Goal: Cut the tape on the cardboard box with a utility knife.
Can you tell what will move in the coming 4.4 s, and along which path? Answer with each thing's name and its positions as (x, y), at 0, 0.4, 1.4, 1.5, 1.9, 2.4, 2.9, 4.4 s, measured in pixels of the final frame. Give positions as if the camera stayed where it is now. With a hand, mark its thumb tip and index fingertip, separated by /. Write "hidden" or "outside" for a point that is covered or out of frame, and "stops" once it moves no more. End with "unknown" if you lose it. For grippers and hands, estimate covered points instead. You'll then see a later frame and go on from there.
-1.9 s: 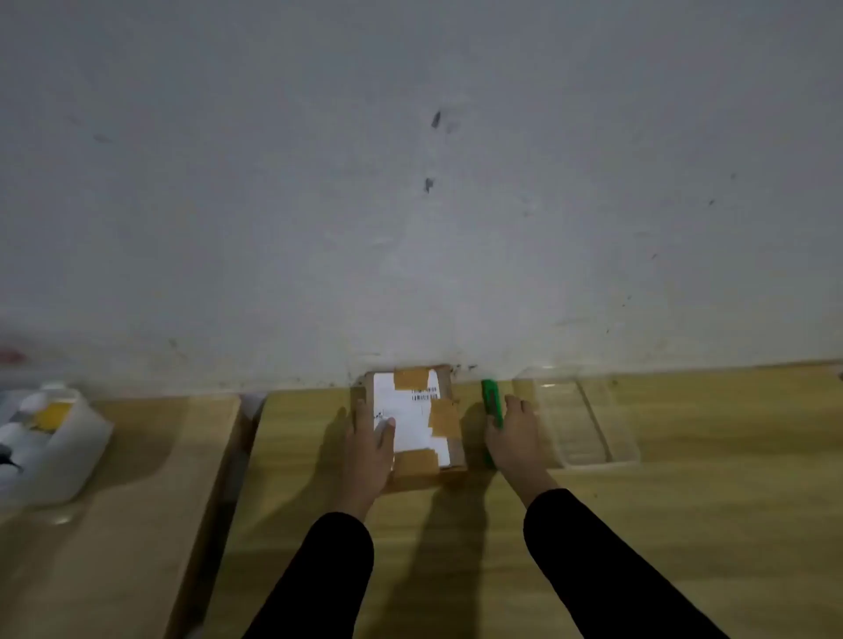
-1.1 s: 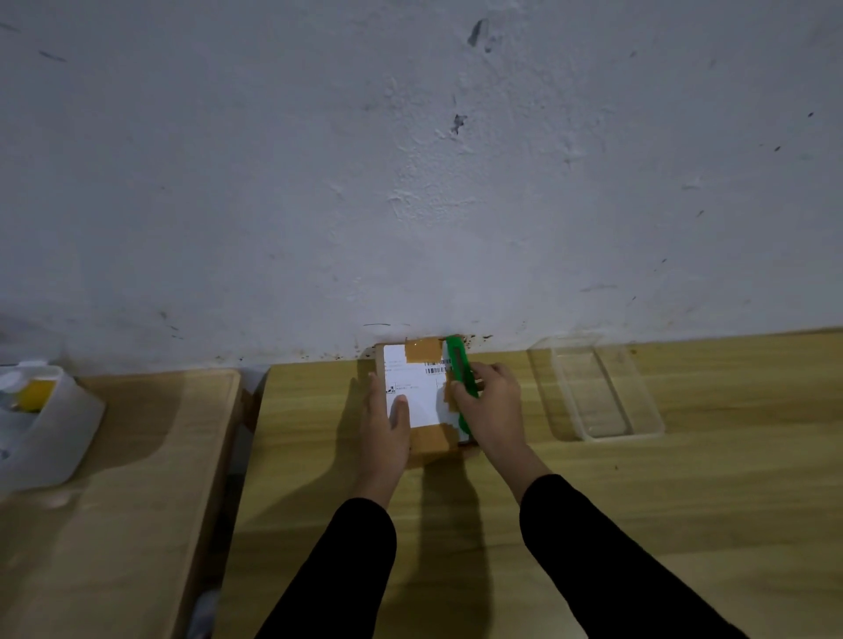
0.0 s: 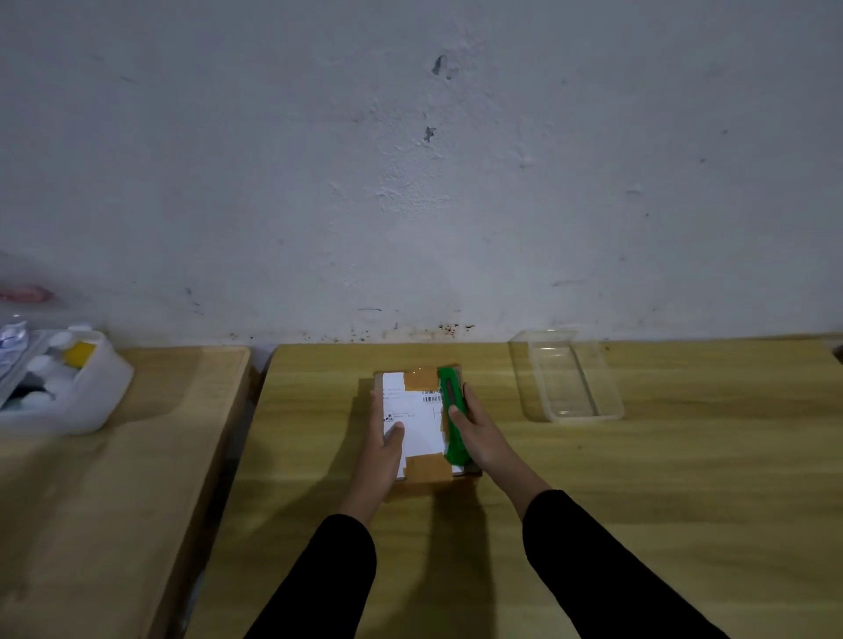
taped cardboard box: (424, 424) (477, 539) (453, 496) (455, 499) (455, 484) (454, 486) (457, 490) (502, 491)
green utility knife: (453, 415) (521, 536) (537, 464) (535, 464) (534, 459) (534, 453) (589, 506) (589, 485)
left hand: (402, 421)/(379, 387) (460, 545)/(424, 495) (400, 495)/(372, 471) (417, 502)/(376, 480) (433, 494)/(385, 463) (431, 494)/(382, 466) (434, 504)/(381, 477) (552, 561)/(457, 480)
right hand: (451, 402)/(467, 379) (512, 535)/(530, 482) (548, 494)/(543, 445) (550, 489)/(539, 442) (544, 469)/(531, 441) (547, 457)/(523, 439) (604, 517)/(581, 489) (602, 495)/(582, 468)

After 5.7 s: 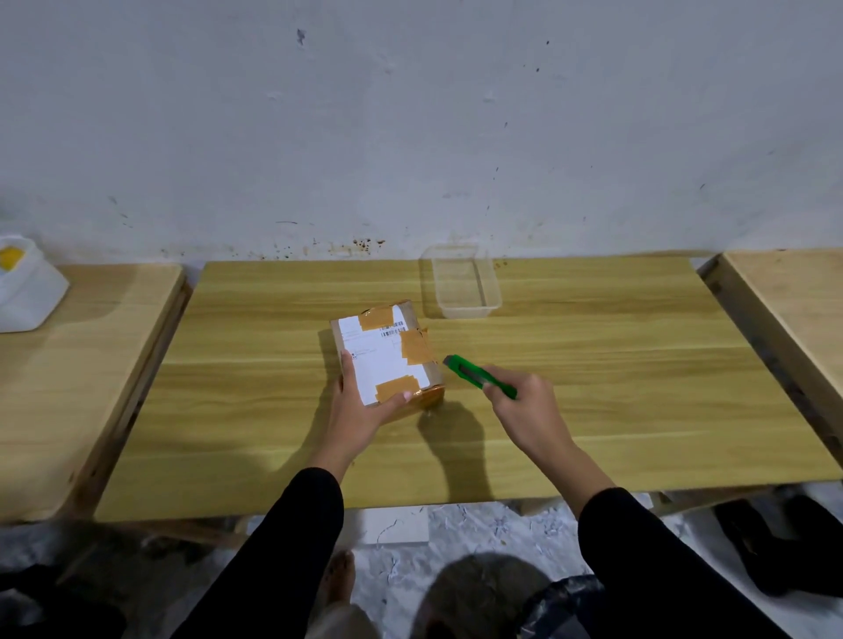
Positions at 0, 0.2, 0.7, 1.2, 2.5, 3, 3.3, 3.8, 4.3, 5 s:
taped cardboard box: (386, 358) (386, 357) (385, 357) (386, 356) (359, 317) (341, 316) stops
green utility knife: (481, 377) (470, 359) (460, 353) (483, 385) (452, 316) (426, 316) (423, 315) (420, 313) (419, 331) (436, 328)
left hand: (410, 389)/(344, 345) (409, 389)/(343, 344) (410, 389)/(341, 345) (410, 390)/(342, 346) (361, 309)/(337, 280) (332, 319)/(299, 293) (337, 327)/(298, 293) (338, 328)/(298, 296) (338, 328)/(297, 297) (315, 333)/(277, 321)
right hand: (491, 383)/(480, 365) (479, 363)/(471, 346) (466, 353)/(457, 338) (496, 390)/(482, 373) (441, 304)/(447, 292) (413, 304)/(419, 292) (409, 304)/(413, 292) (406, 303)/(405, 300) (408, 321)/(409, 317) (421, 322)/(430, 305)

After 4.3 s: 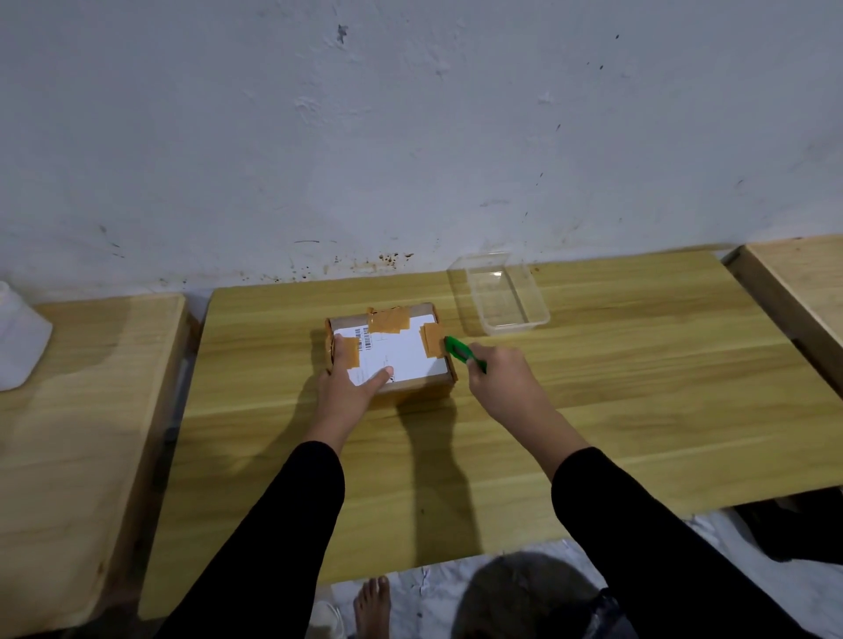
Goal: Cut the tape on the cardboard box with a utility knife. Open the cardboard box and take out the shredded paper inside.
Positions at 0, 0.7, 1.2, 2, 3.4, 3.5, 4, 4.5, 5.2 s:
taped cardboard box: (390, 353) (386, 353) (352, 356) (368, 346) (369, 345) (367, 346) (386, 383) (385, 384) (396, 380)
green utility knife: (466, 354) (488, 351) (465, 342) (432, 308) (432, 299) stops
left hand: (391, 364)/(337, 330) (368, 373)/(320, 362) (295, 343)/(269, 336) (323, 303)/(301, 282) (317, 351)/(303, 330) (320, 377)/(303, 354) (323, 390)/(316, 375) (328, 407)/(316, 384) (332, 405)/(325, 380)
right hand: (476, 356)/(470, 348) (493, 356)/(496, 335) (468, 345)/(469, 324) (431, 309)/(436, 291) (394, 289)/(384, 280) (400, 296)/(393, 286) (441, 394)/(448, 396) (421, 398)/(416, 398) (410, 271)/(407, 269)

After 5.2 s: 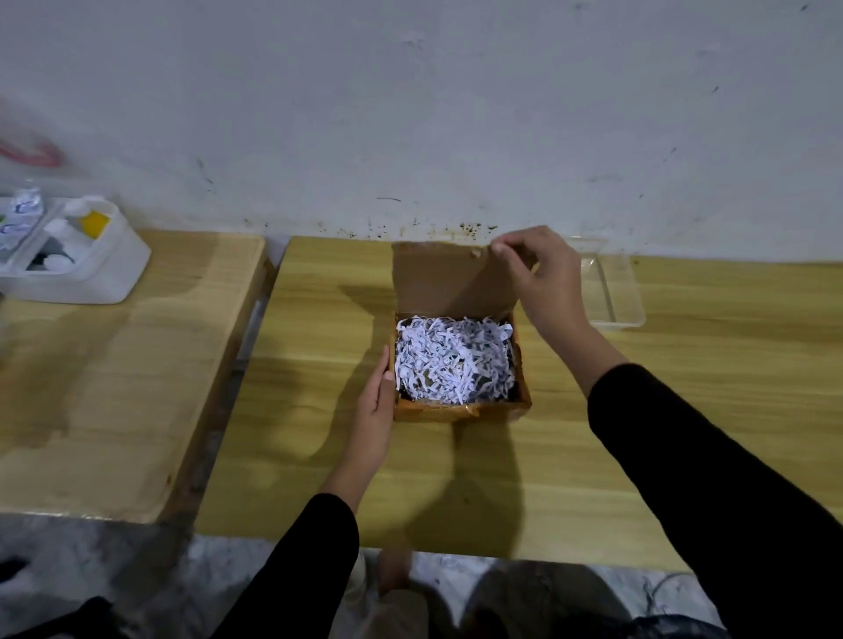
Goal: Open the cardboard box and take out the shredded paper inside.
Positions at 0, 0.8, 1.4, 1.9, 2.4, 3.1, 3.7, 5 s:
clump of white shredded paper: (454, 360) (454, 360) (462, 361) (452, 366) (452, 372) (454, 369) (451, 359) (476, 350)
left hand: (391, 373)/(388, 346) (392, 374)/(386, 346) (448, 364)/(433, 308) (448, 398)/(443, 336) (443, 395)/(443, 349) (441, 384)/(442, 345) (436, 374)/(442, 333) (463, 376)/(475, 316)
right hand: (498, 246)/(495, 243) (480, 302)/(506, 267) (478, 361)/(478, 310) (450, 403)/(460, 336) (449, 392)/(456, 349) (453, 383)/(458, 352) (435, 370)/(453, 341) (463, 363)/(483, 323)

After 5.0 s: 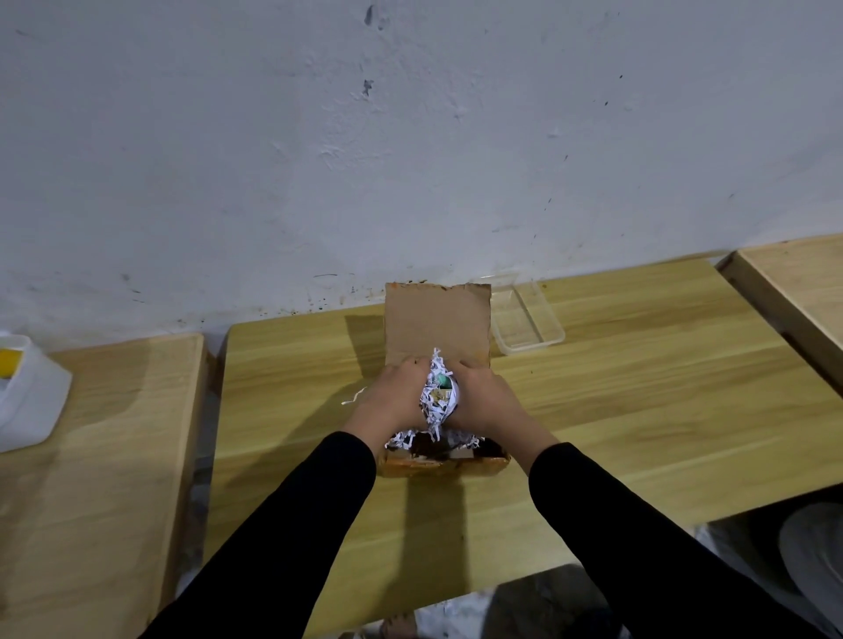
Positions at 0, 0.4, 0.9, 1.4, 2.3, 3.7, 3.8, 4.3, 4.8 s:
clump of white shredded paper: (439, 397) (511, 352) (655, 397) (627, 412) (620, 411) (620, 411) (620, 411) (620, 411) (613, 408)
loose paper strands: hidden (473, 416) (473, 416) (473, 416) (473, 416) hidden hidden (424, 387) hidden
left hand: (433, 424)/(430, 367) (503, 386)/(502, 323) (656, 430)/(643, 369) (620, 432)/(611, 371) (601, 359)/(585, 342) (365, 406)/(358, 387) (366, 407)/(357, 388) (369, 402)/(362, 389) (632, 408)/(616, 385)
right hand: (430, 412)/(438, 371) (512, 378)/(510, 320) (647, 416)/(644, 372) (633, 430)/(622, 376) (630, 368)/(618, 350) (393, 429)/(383, 430) (399, 430)/(388, 428) (444, 386)/(435, 391) (632, 407)/(625, 384)

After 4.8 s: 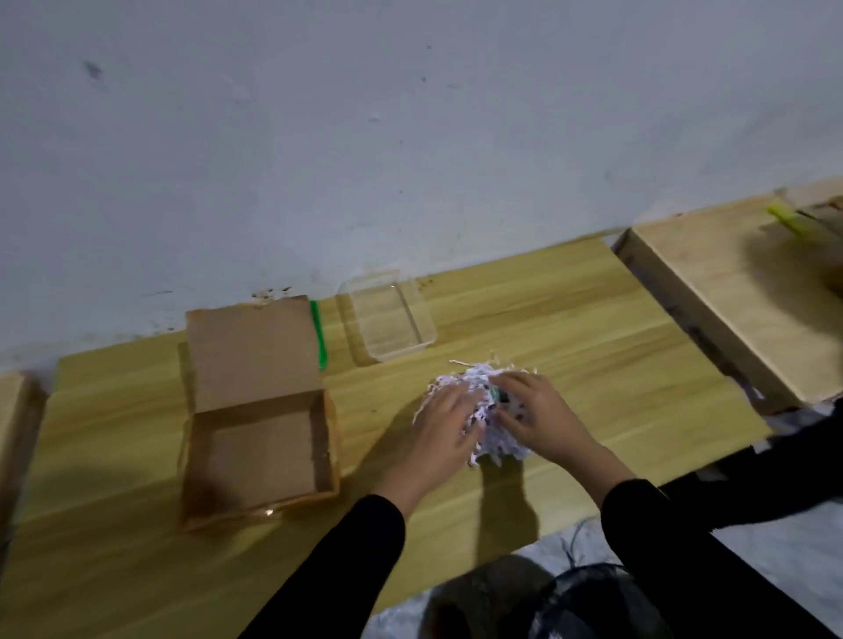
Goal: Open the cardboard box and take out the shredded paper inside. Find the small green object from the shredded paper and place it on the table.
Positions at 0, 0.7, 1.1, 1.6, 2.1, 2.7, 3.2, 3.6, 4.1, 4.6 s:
clump of white shredded paper: (483, 411) (506, 427) (485, 414) (471, 414) stops
brown tube bunched with a green item: hidden (499, 416) (499, 416) (481, 418) (476, 415) (482, 298) (436, 296) (436, 303) stops
left hand: (483, 415)/(479, 388) (448, 407)/(461, 378) (474, 443)/(448, 383) (463, 444)/(431, 386) (464, 446)/(424, 385) (463, 445)/(425, 382) (460, 438)/(424, 386) (474, 413)/(467, 379) (487, 423)/(458, 372) (489, 428)/(456, 374)
right hand: (494, 411)/(491, 385) (536, 403)/(532, 389) (547, 416)/(538, 393) (503, 418)/(493, 398) (493, 423)/(486, 399) (480, 311)/(487, 297) (435, 307)/(445, 305) (496, 350)/(492, 350) (531, 418)/(537, 391) (512, 422)/(521, 387)

